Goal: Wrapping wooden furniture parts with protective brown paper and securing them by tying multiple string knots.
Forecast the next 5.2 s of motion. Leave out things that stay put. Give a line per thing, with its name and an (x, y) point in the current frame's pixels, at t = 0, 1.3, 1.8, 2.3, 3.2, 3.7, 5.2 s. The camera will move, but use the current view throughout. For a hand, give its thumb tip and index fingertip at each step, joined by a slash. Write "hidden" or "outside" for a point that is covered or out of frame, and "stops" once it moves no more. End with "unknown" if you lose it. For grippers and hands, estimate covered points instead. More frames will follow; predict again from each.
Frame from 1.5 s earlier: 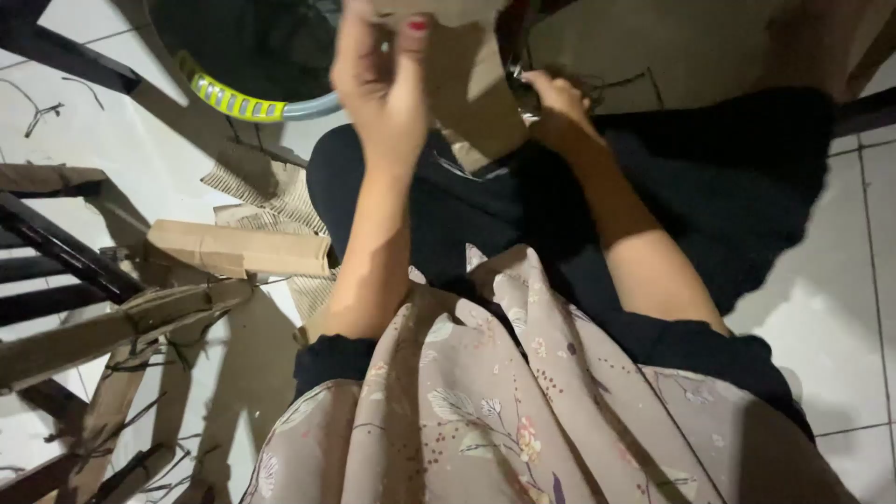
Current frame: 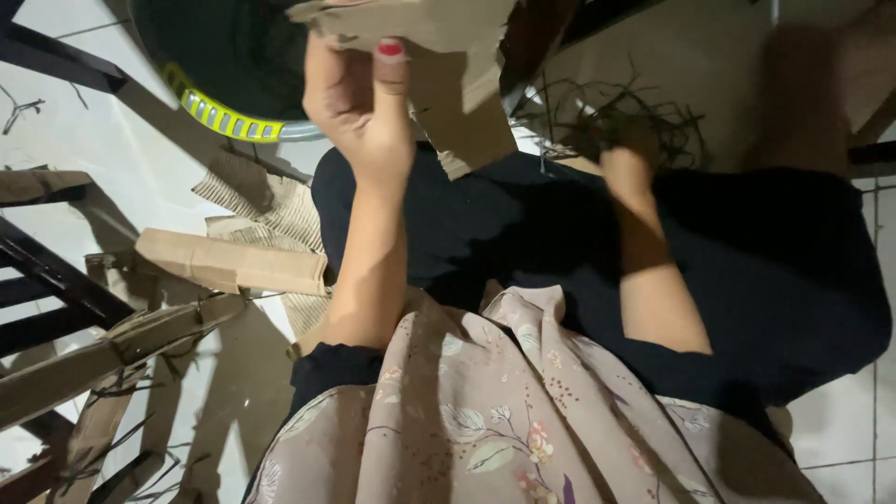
brown paper sheet: (445, 63) (590, 23) outside (566, 29) (533, 56) (567, 35) outside
left hand: (390, 44)/(381, 19) (531, 23)/(534, 30) (535, 17)/(501, 18) (544, 55)/(528, 49) (542, 56)/(523, 42) (555, 50)/(529, 58) outside
right hand: (619, 145)/(613, 123) (548, 90)/(545, 98) (561, 51)/(572, 54) (621, 97)/(614, 100) (494, 169)/(519, 157) (616, 125)/(606, 141) outside

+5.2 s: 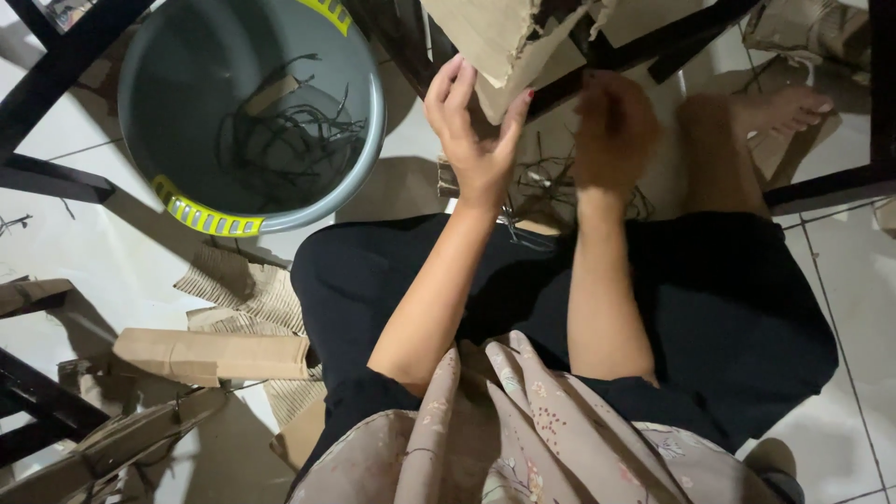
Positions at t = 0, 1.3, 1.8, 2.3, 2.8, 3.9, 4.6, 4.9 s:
dark piece of string: hidden hidden hidden hidden hidden (487, 94) (510, 105) (482, 107)
left hand: (521, 94)/(468, 66) (516, 108)/(464, 84) (517, 112)/(470, 82) (519, 108)/(455, 54) (512, 110)/(414, 72) (474, 121)/(462, 92) (480, 94)/(490, 105) (464, 114)/(474, 129)
right hand: (601, 89)/(586, 80) (571, 61)/(564, 56) (570, 50)/(564, 58) (569, 57)/(579, 54) (571, 92)/(577, 86) (493, 98)/(502, 96) (506, 119)/(549, 97) (503, 104)/(525, 90)

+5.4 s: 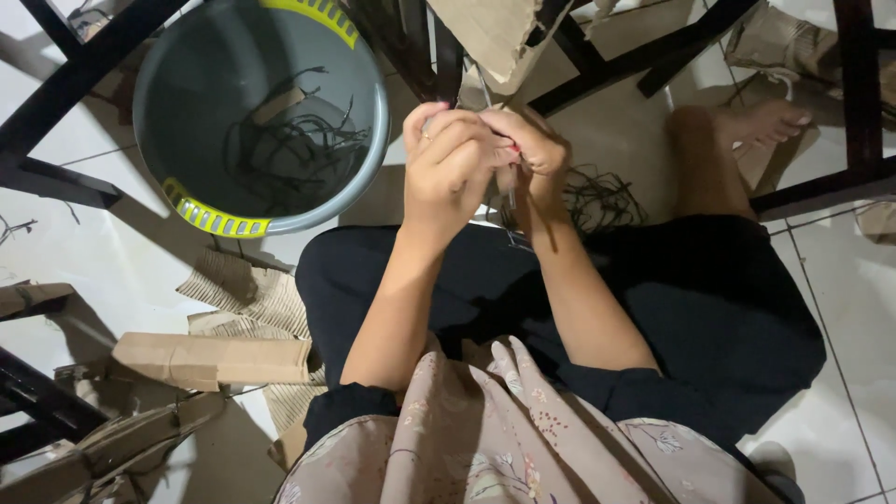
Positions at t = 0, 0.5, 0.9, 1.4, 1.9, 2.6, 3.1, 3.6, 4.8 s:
dark piece of string: (493, 119) (510, 115) (501, 120) (506, 89) (473, 68) (469, 64) (486, 82) (478, 93) (482, 77)
left hand: (507, 139)/(510, 158) (493, 91)/(505, 103) (507, 101)/(512, 102) (505, 94)/(501, 107) (456, 81)/(472, 75) (403, 129)/(426, 139) (487, 105)/(499, 92) (471, 110)/(480, 104) (381, 53)/(357, 56)
right hand: (488, 127)/(473, 110) (517, 133)/(516, 114) (478, 159)/(491, 144) (521, 101)/(517, 103) (506, 98)/(508, 88) (511, 88)/(504, 92) (503, 93)/(499, 92) (498, 91)/(494, 99) (536, 84)/(538, 114)

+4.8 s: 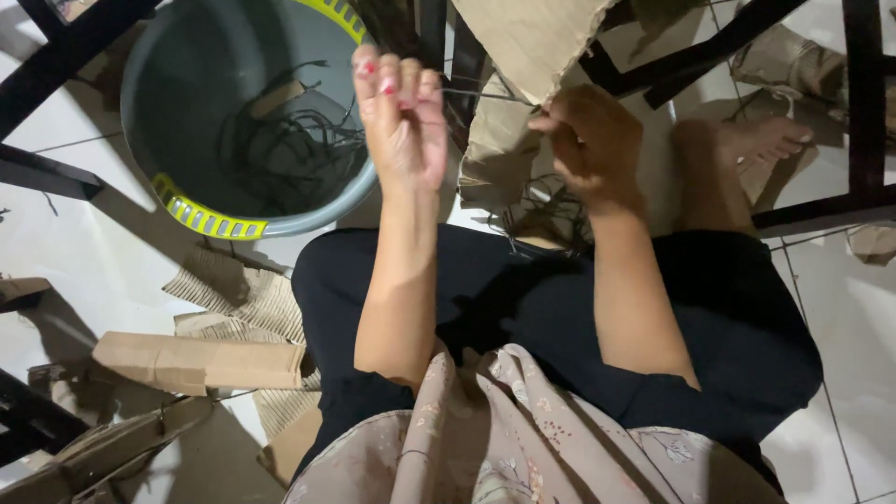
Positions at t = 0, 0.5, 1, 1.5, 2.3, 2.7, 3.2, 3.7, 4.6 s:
dark piece of string: (497, 97) (488, 98) (487, 95) (482, 95) (507, 105) (528, 121) (514, 114) (525, 107) (519, 112)
left hand: (394, 67)/(368, 70) (461, 171)/(461, 158) (490, 97)/(495, 97) (466, 168)/(471, 172) (480, 108)/(502, 122) (512, 100)/(503, 114) (506, 112)/(516, 113) (510, 103)/(511, 108) (510, 107)/(508, 109)
right hand: (552, 106)/(552, 136) (537, 108)/(528, 120) (528, 104)/(537, 114) (535, 101)/(548, 122) (540, 101)/(550, 114) (546, 126)/(548, 143) (538, 120)/(531, 121) (583, 137)/(577, 146) (511, 120)/(518, 115)

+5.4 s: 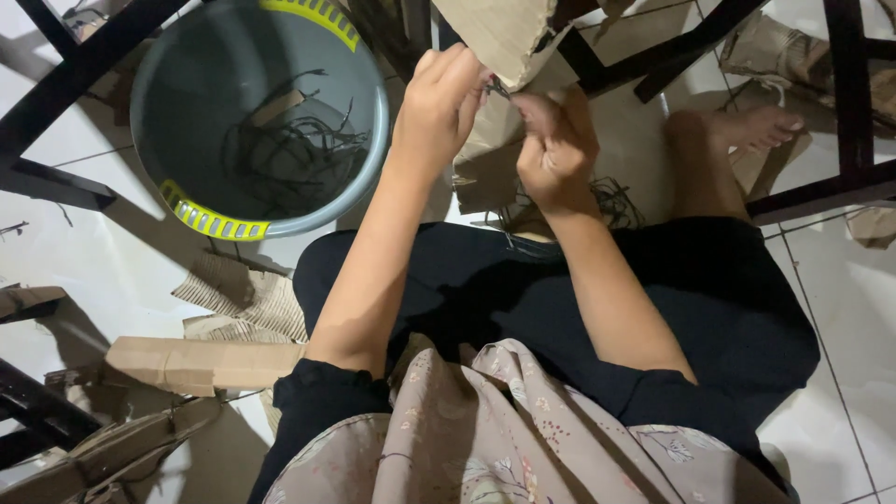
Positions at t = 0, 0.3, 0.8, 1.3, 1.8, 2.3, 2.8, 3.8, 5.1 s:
dark piece of string: (501, 91) (496, 92) (494, 89) (480, 78) (476, 77) (480, 78) (475, 73) (491, 101) (514, 95)
left hand: (477, 70)/(470, 94) (481, 70)/(481, 82) (487, 73)/(495, 61) (480, 104)/(475, 78) (469, 102)/(445, 81) (477, 109)/(486, 100) (483, 104)/(477, 87) (485, 116)/(480, 114) (476, 84)/(478, 93)
right hand: (547, 109)/(520, 100) (511, 94)/(508, 84) (500, 97)/(507, 85) (497, 100)/(499, 81) (492, 99)/(496, 85) (497, 98)/(499, 82) (495, 96)/(491, 77) (512, 102)/(512, 106) (512, 97)/(506, 122)

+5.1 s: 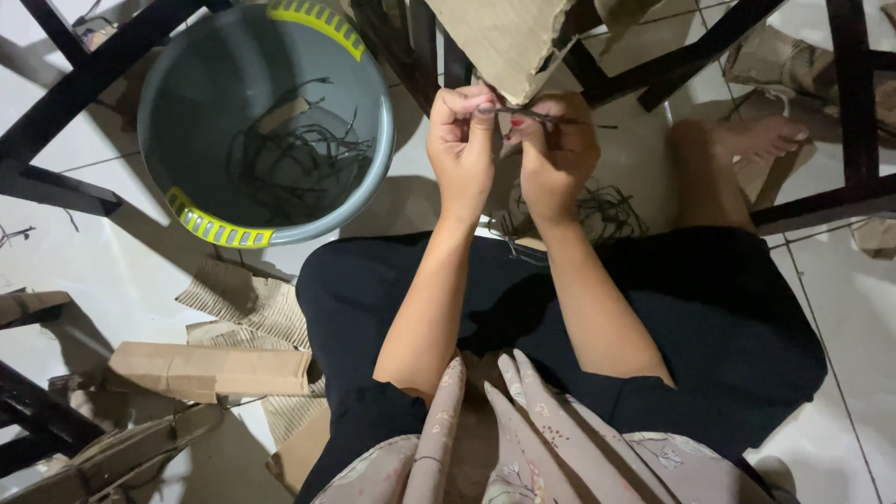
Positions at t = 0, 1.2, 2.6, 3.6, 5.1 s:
dark piece of string: (521, 113) (528, 122) (505, 123) (505, 104) hidden
left hand: (483, 104)/(485, 111) (516, 110)/(514, 118) (502, 136)/(482, 122) (497, 110)/(506, 119) (525, 278)/(520, 257)
right hand: (519, 115)/(512, 140) (519, 119)/(519, 126) (571, 189)/(516, 124) (515, 113)/(514, 111) (573, 243)/(571, 247)

